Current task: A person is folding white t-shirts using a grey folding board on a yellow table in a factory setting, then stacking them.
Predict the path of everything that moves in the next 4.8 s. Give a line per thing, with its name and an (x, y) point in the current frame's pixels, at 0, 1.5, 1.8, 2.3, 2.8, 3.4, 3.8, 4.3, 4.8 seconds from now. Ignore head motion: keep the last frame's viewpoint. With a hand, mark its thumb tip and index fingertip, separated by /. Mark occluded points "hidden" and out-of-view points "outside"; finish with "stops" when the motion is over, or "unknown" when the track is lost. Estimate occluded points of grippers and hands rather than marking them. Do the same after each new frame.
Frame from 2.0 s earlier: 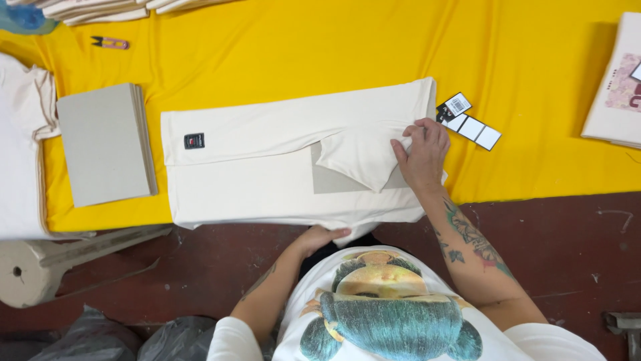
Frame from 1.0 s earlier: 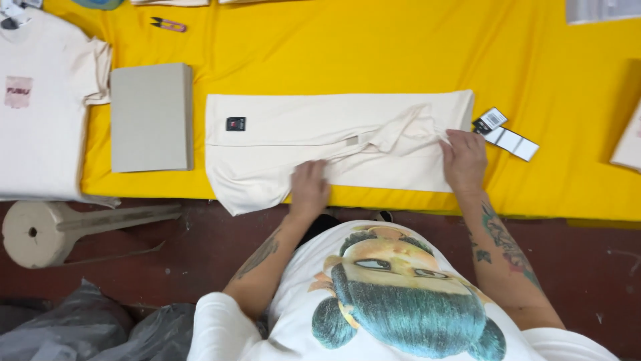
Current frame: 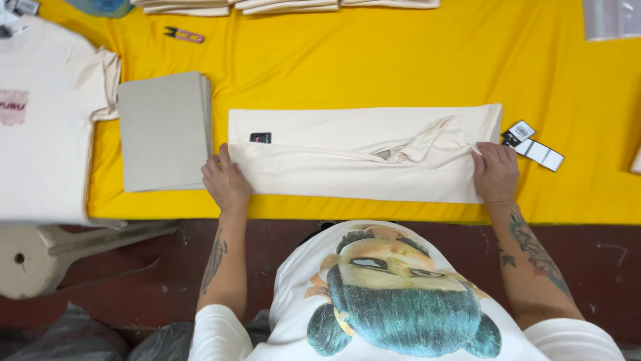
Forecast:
cream t-shirt with hang tags: (365, 154) (365, 157) (365, 153) (366, 159) (370, 158) (366, 156) (368, 156) (378, 156) (456, 152)
left hand: (235, 163)/(226, 144) (463, 159)/(462, 151) (461, 150)/(457, 150) (461, 151)/(457, 149) (390, 171)/(398, 156) (371, 168)/(376, 160) (299, 152)/(284, 131) (273, 144)/(271, 134) (546, 142)/(526, 129)
right hand: (472, 149)/(477, 149) (478, 148)/(480, 149) (479, 144)/(480, 147) (448, 171)/(456, 159) (428, 186)/(462, 153) (424, 177)/(461, 154) (407, 169)/(456, 152) (376, 214)/(390, 178) (379, 206)/(388, 196)

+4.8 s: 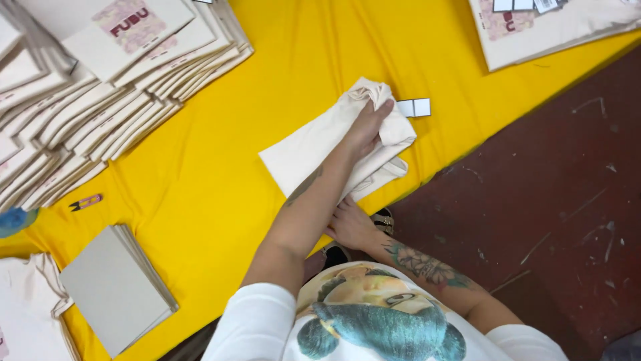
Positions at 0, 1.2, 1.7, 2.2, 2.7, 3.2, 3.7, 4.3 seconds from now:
cream t-shirt with hang tags: (339, 148) (348, 145) (346, 145) (354, 145) (353, 151) (339, 122) (298, 171) (305, 169)
left hand: (392, 98)/(381, 93) (312, 185)/(315, 176) (339, 196)/(336, 175) (348, 204)/(348, 179) (299, 188)/(275, 180) (287, 156)/(302, 132) (249, 228)/(270, 214) (251, 196)/(235, 184)
right hand: (315, 230)/(320, 215) (418, 133)/(428, 128) (414, 123)/(433, 110) (357, 149)/(357, 125) (370, 137)/(373, 115) (388, 106)/(386, 109) (370, 137)/(386, 122) (355, 163)/(362, 153)

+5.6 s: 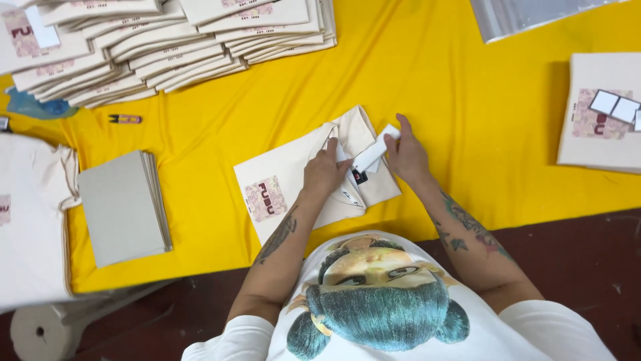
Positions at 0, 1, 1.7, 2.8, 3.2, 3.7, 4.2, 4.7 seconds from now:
cream t-shirt with hang tags: (312, 180) (319, 180) (307, 189) (301, 193) (300, 193) (302, 191) (302, 190) (307, 190)
left hand: (345, 158)/(334, 141) (336, 155)/(328, 153) (323, 157)/(326, 149) (348, 219)/(353, 215) (347, 191)/(333, 180) (320, 155)/(321, 150) (323, 152)/(324, 145) (326, 145)/(328, 128)
right hand: (386, 141)/(397, 118) (352, 143)/(359, 129) (330, 160)/(320, 146) (352, 203)/(341, 203) (348, 200)/(340, 190) (347, 199)/(341, 191) (349, 198)/(342, 190) (343, 210)/(316, 169)

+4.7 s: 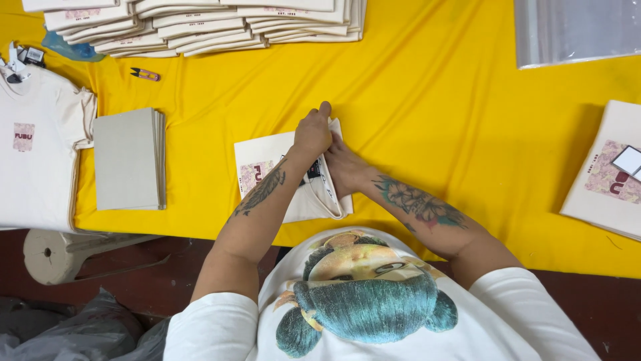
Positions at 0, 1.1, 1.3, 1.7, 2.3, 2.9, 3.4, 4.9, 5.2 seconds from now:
cream t-shirt with hang tags: (292, 173) (288, 172) (289, 172) (343, 157) (339, 147) stops
left hand: (321, 132)/(327, 115) (261, 125)/(259, 114) (251, 145)/(246, 135) (310, 206)/(316, 205) (299, 112)/(303, 113) (327, 123)/(328, 110) (338, 106)/(337, 107) (290, 123)/(288, 118) (291, 122)/(290, 118)
right hand: (324, 201)/(306, 154) (340, 164)/(347, 147) (330, 206)/(353, 171) (354, 77)/(362, 57) (303, 183)/(313, 156) (299, 187)/(306, 156) (298, 187)/(307, 158) (310, 129)/(333, 94) (311, 131)/(334, 96)

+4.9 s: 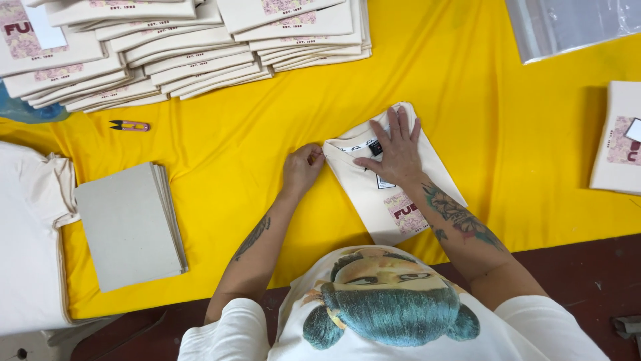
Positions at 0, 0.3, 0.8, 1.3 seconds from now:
right hand: (354, 161)/(370, 121) (354, 162)/(370, 123) (354, 161)/(369, 121) (418, 137)/(433, 123)

